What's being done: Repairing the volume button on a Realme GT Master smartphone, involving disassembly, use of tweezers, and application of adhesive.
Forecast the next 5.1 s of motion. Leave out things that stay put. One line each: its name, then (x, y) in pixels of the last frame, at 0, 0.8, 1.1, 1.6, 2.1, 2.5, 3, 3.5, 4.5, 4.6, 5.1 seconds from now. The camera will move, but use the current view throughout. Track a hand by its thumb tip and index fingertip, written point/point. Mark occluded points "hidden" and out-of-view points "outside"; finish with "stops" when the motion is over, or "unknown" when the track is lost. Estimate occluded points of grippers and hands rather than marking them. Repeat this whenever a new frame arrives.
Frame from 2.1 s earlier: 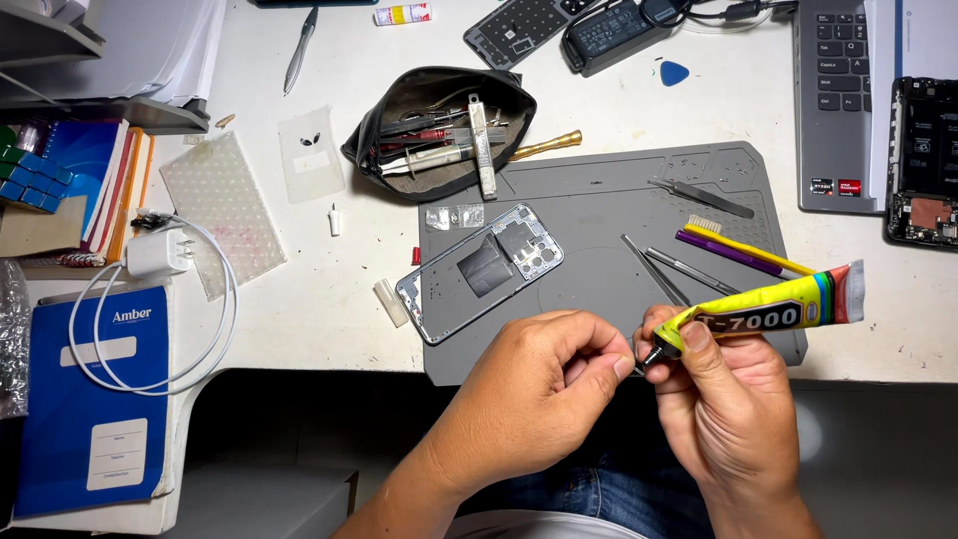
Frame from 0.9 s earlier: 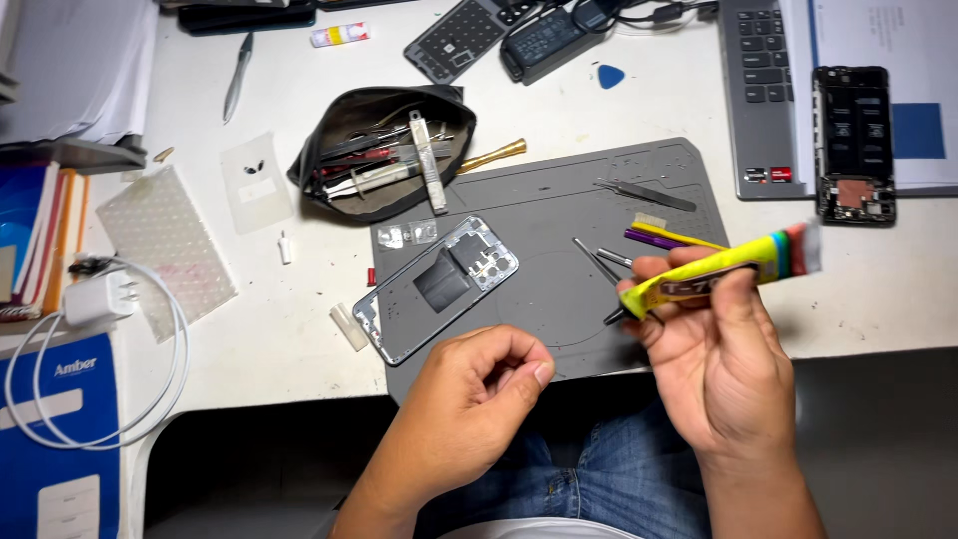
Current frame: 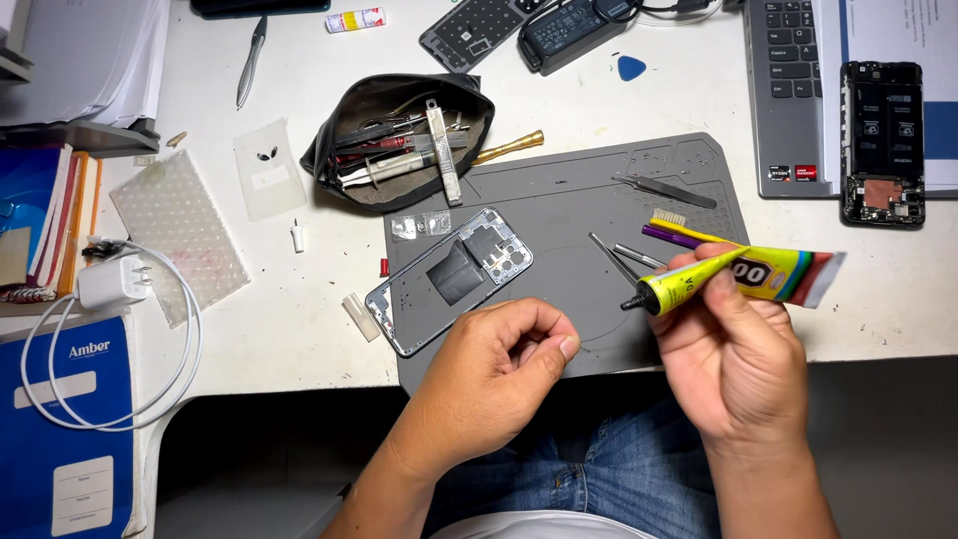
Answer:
yellow T-7000 glue tube: (737, 275) (712, 271) (721, 272) (722, 265) (738, 269) (764, 316) (760, 343) (772, 344) (756, 352) (754, 352) (743, 355)
left hand: (568, 341)/(570, 363) (577, 329)/(582, 345) (590, 335)/(593, 351) (596, 326)/(596, 340) (599, 330)/(598, 349) (594, 335)/(596, 352) (592, 342)/(592, 362) stops
right hand: (717, 274)/(712, 252) (698, 276)/(663, 255) (699, 273)/(666, 260) (693, 263)/(659, 256) (703, 270)/(667, 262) (719, 303)/(697, 287) (711, 321)/(692, 309) (722, 323)/(701, 308) (712, 323)/(696, 314) (711, 324)/(692, 312) (700, 325)/(681, 316)

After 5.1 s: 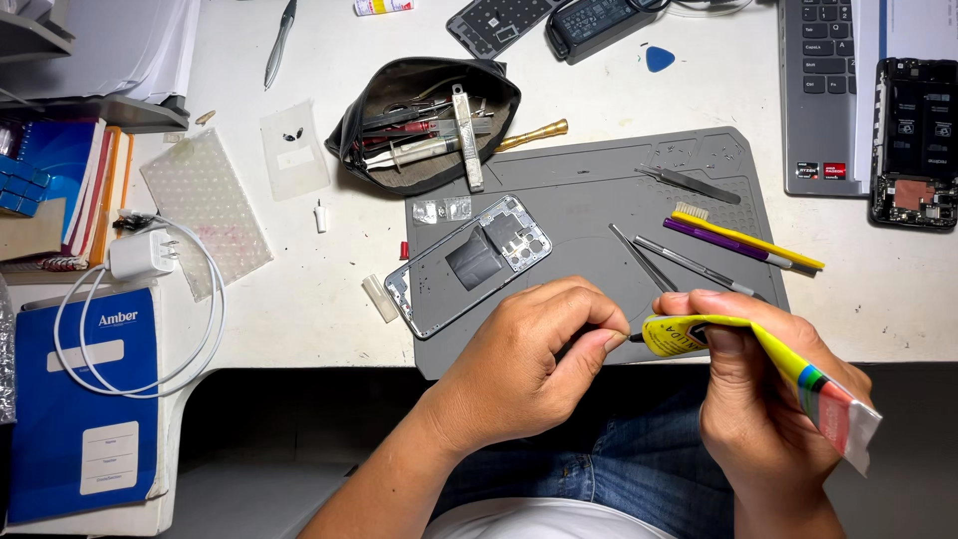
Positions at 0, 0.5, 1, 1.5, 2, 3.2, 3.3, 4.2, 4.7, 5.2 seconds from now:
yellow T-7000 glue tube: (763, 346) (771, 348) (786, 340) (798, 279) (820, 289) (810, 322) (807, 322) (791, 322) (799, 330) (791, 340)
right hand: (721, 314)/(701, 305) (729, 317)/(710, 308) (742, 311)/(724, 302) (756, 280)/(732, 256) (753, 288)/(734, 263) (722, 293)/(724, 292) (722, 291)/(722, 291) (708, 278)/(713, 279) (719, 288)/(727, 286) (711, 291)/(715, 290)

